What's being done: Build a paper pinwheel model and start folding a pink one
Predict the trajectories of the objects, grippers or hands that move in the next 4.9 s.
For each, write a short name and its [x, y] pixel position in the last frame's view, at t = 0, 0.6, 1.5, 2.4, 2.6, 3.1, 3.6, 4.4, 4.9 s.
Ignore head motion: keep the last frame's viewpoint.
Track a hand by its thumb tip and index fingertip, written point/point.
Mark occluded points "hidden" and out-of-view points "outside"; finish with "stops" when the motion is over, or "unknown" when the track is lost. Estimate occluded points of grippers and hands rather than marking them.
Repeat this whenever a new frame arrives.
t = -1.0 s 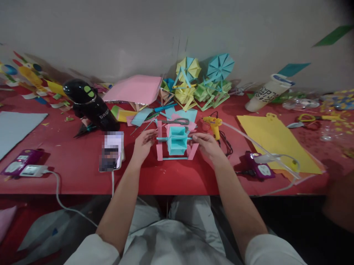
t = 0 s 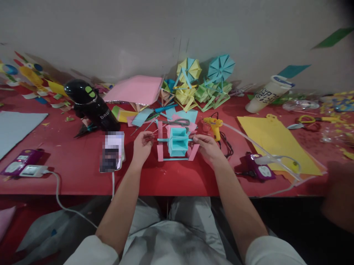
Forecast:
left hand: [154, 141]/[152, 134] [157, 138]/[157, 128] [155, 143]/[161, 138] [154, 146]/[159, 140] [153, 146]/[157, 139] [161, 159]/[158, 139] [168, 158]/[161, 143] [169, 158]/[163, 141] [162, 148]/[160, 142]

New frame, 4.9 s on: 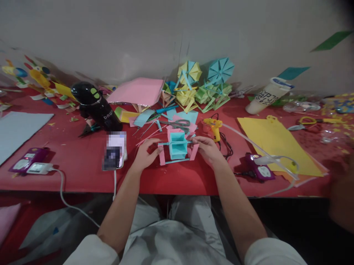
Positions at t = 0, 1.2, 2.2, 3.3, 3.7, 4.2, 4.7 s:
right hand: [192, 141]/[191, 140] [193, 141]/[191, 141] [193, 142]/[190, 141] [193, 150]/[190, 144] [192, 151]/[191, 145] [192, 149]/[193, 130] [190, 147]/[191, 142]

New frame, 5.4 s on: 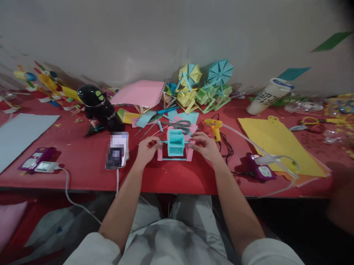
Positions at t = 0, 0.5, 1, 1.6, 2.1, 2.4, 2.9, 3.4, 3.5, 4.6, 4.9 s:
left hand: [161, 143]/[161, 142] [161, 143]/[160, 142] [161, 143]/[160, 142] [161, 144]/[161, 141] [161, 144]/[160, 141] [160, 144]/[159, 136] [189, 142]/[190, 139] [186, 142]/[188, 139] [188, 144]/[190, 139] [187, 137]/[189, 136] [186, 138]/[190, 137]
right hand: [189, 146]/[190, 141] [186, 148]/[187, 138] [185, 145]/[186, 142] [186, 143]/[187, 138] [188, 144]/[188, 139] [188, 142]/[188, 139] [187, 143]/[189, 137] [186, 145]/[189, 139] [185, 145]/[189, 139] [209, 132]/[218, 129] [211, 130]/[212, 131]

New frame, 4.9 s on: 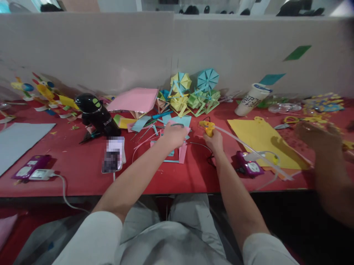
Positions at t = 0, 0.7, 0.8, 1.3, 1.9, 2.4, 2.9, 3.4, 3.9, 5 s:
yellow hot glue gun: [208, 127] [204, 151] [203, 151] [203, 150] [210, 148] [206, 143] [205, 140] [205, 141] [216, 137] [208, 130]
right hand: [203, 132]/[204, 133] [196, 153]/[195, 151] [196, 153]/[195, 153] [197, 152]/[197, 152] [202, 151]/[201, 151] [201, 150]/[203, 153] [201, 149]/[206, 151] [202, 151]/[206, 151] [209, 145]/[210, 146] [209, 139]/[212, 139]

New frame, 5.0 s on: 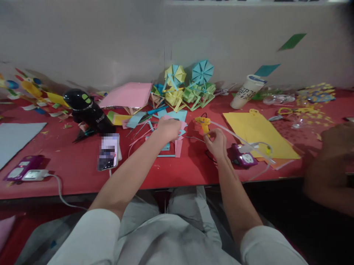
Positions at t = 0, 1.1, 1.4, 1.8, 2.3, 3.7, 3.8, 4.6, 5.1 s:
pink paper stand with blue crossbars: [170, 149] [169, 147] [169, 147] [170, 147] [169, 148] [168, 147] [168, 147] [163, 144] [165, 144]
left hand: [174, 135]/[176, 136] [174, 137]/[176, 137] [172, 136]/[176, 136] [172, 135]/[177, 135] [175, 137]/[177, 136] [174, 136]/[177, 134] [174, 136]/[177, 134] [135, 121]/[135, 112] [151, 143]/[150, 134]
right hand: [204, 133]/[207, 133] [179, 147]/[180, 149] [179, 144]/[180, 145] [180, 144]/[180, 145] [179, 140]/[179, 137] [177, 139]/[177, 138] [177, 139]/[176, 138] [178, 137]/[177, 137] [178, 137]/[179, 136]

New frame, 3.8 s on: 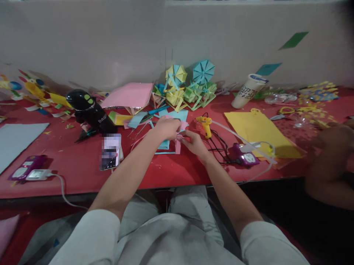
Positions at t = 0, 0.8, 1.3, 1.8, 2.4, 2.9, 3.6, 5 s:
left hand: [175, 136]/[178, 133] [136, 121]/[137, 112] [152, 143]/[151, 134] [153, 143]/[151, 139] [151, 141]/[150, 139] stops

